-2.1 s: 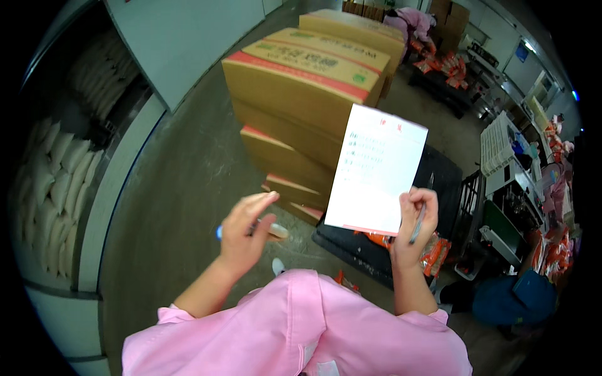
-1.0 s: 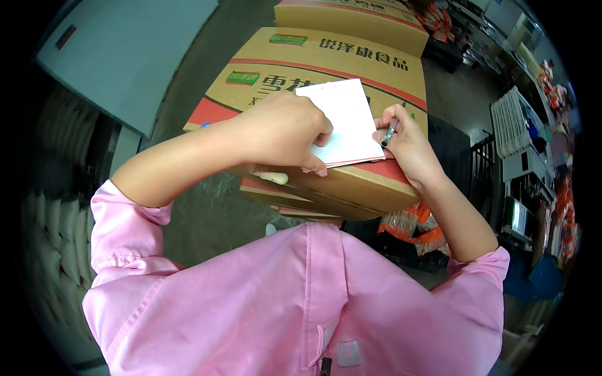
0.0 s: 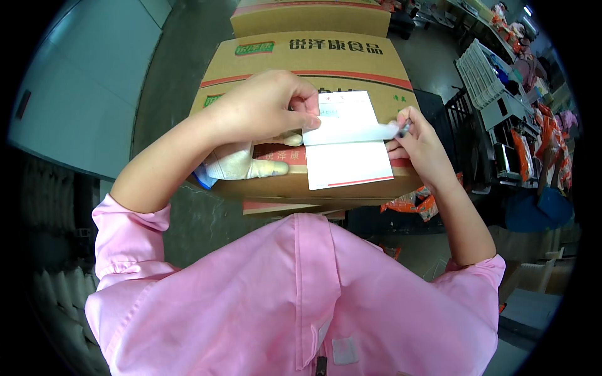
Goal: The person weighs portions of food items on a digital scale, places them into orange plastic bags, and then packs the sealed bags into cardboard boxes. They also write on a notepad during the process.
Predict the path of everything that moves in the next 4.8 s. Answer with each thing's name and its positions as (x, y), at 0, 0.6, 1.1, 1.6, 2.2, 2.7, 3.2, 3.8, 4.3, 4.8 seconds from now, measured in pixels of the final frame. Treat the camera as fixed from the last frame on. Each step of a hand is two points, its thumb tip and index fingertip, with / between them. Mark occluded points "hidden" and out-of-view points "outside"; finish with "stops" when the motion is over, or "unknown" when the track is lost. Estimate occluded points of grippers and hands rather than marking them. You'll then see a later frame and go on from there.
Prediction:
white notepad with red trim: (346, 139) (333, 129) (331, 132) (331, 131) (335, 137) (331, 133) (331, 132) (331, 133) (332, 133) (313, 145)
clear pen with black grip: (405, 128) (403, 129) (400, 132) (429, 142) (367, 100) (371, 102) (372, 102) (372, 104) (375, 97) (346, 81)
white work glove with blue cuff: (237, 161) (231, 168) (235, 168) (222, 117) (222, 109) (227, 114) (229, 113) (228, 114) (228, 115) (205, 126)
left hand: (315, 126)/(306, 123) (313, 147)/(302, 141) (314, 152)/(313, 146) (256, 45)/(259, 43) (307, 121)/(316, 112) (307, 120)/(315, 115) (309, 120)/(312, 117) (308, 121)/(312, 117) (307, 123)/(313, 118) (292, 128)/(302, 122)
right hand: (389, 134)/(398, 128) (376, 124)/(393, 125) (374, 126)/(389, 130) (415, 115)/(400, 111) (334, 101)/(331, 107) (334, 109)/(352, 113) (335, 110)/(353, 114) (340, 110)/(354, 114) (342, 110)/(356, 114) (315, 103)/(326, 106)

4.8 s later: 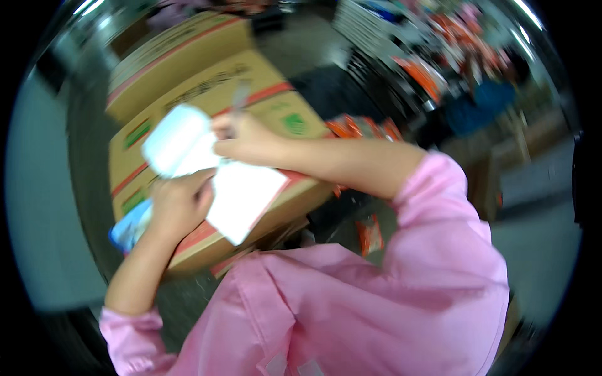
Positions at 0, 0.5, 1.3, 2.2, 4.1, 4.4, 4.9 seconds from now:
white notepad with red trim: (235, 190) (199, 175) (235, 176) (249, 174) (240, 178) stops
clear pen with black grip: (236, 111) (202, 65) (260, 109) (289, 81) (292, 82) (303, 83) (299, 82)
white work glove with blue cuff: (134, 227) (129, 226) (149, 212) (142, 215) (137, 214) stops
left hand: (208, 185)/(214, 174) (183, 174)/(190, 160) (223, 179)/(228, 163) (216, 161)/(226, 153) (182, 141)/(194, 137) (186, 137)/(196, 138) (189, 141)/(200, 140)
right hand: (217, 149)/(228, 145) (196, 108)/(202, 106) (237, 125)/(247, 126) (242, 83)/(245, 97) (254, 76)/(260, 80) (259, 71)/(258, 89) (260, 70)/(254, 94)

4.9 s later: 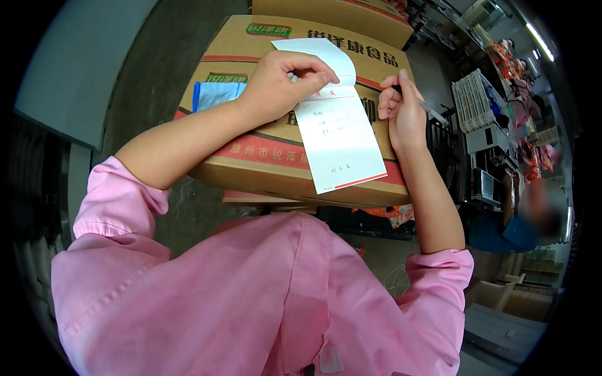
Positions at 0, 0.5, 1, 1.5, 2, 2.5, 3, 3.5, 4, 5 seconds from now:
clear pen with black grip: (424, 105) (421, 105) (418, 107) (417, 107) (416, 109) (416, 109) (416, 110) (414, 109) (414, 109) (398, 107)
left hand: (323, 76)/(329, 84) (316, 81)/(320, 91) (315, 87)/(306, 97) (313, 90)/(304, 100) (310, 92)/(305, 103) (313, 88)/(319, 103) (314, 84)/(337, 95) (329, 90)/(339, 95) (329, 86)/(319, 102) (311, 91)/(311, 106)
right hand: (404, 73)/(386, 86) (401, 73)/(381, 87) (394, 74)/(376, 91) (392, 76)/(376, 93) (392, 76)/(374, 93) (393, 76)/(375, 93) (392, 78)/(375, 94) (391, 78)/(374, 94) (392, 78)/(374, 94) (378, 85)/(362, 107)

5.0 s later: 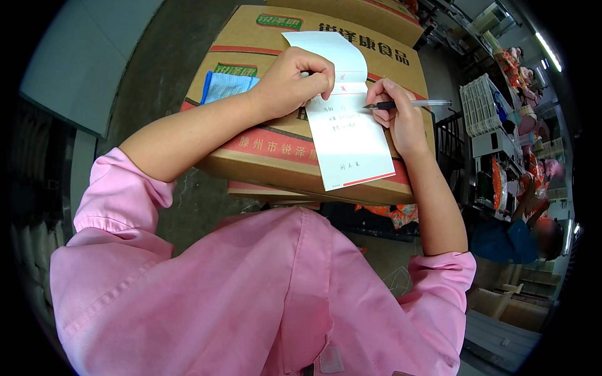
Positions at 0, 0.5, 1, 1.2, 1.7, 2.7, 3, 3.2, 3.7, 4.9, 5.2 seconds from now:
left hand: (322, 83)/(321, 98) (327, 80)/(326, 93) (328, 81)/(313, 93) (328, 82)/(314, 94) (321, 82)/(308, 94) (344, 78)/(316, 95) (338, 78)/(315, 93) (327, 81)/(311, 93) (323, 82)/(314, 96) (319, 82)/(312, 96) (327, 84)/(316, 95)

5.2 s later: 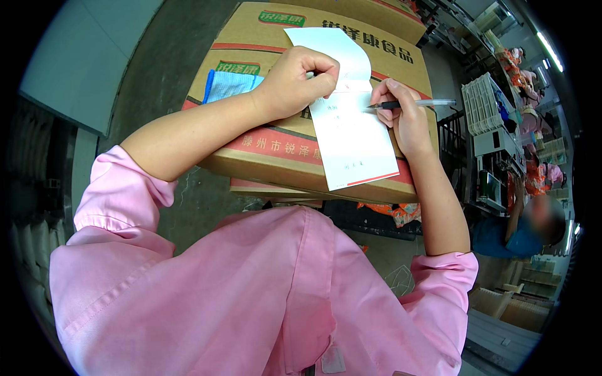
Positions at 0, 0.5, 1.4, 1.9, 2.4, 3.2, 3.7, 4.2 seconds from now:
left hand: (331, 83)/(320, 94) (335, 81)/(314, 95) (333, 80)/(315, 92) (331, 84)/(313, 92) (323, 82)/(313, 92) (331, 74)/(317, 98) (329, 67)/(315, 96) (326, 73)/(314, 95)

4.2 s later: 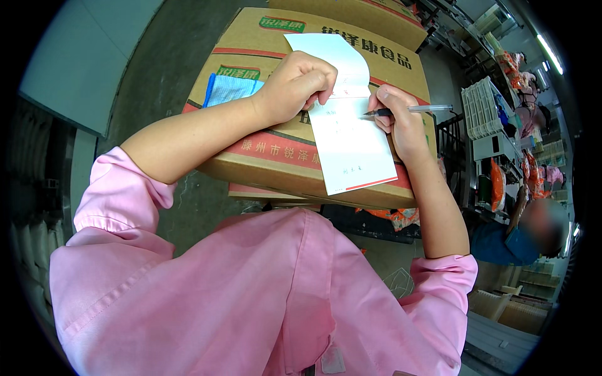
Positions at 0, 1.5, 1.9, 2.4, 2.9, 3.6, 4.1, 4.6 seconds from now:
white notepad with red trim: (351, 139) (351, 137) (351, 137) (350, 137) (351, 135) (354, 131) (349, 133) (435, 273)
clear pen with black grip: (407, 110) (406, 109) (410, 109) (414, 110) (413, 100) (425, 96) (384, 104) (468, 300)
white work glove with blue cuff: (233, 89) (233, 88) (235, 88) (233, 89) (235, 89) (251, 88) (242, 92) (280, 301)
left hand: (326, 80)/(313, 102) (325, 77)/(314, 102) (337, 77)/(319, 101) (325, 81)/(314, 101) (341, 86)/(319, 106) (332, 146)/(323, 140) (328, 146)/(329, 136) (380, 281)/(400, 253)

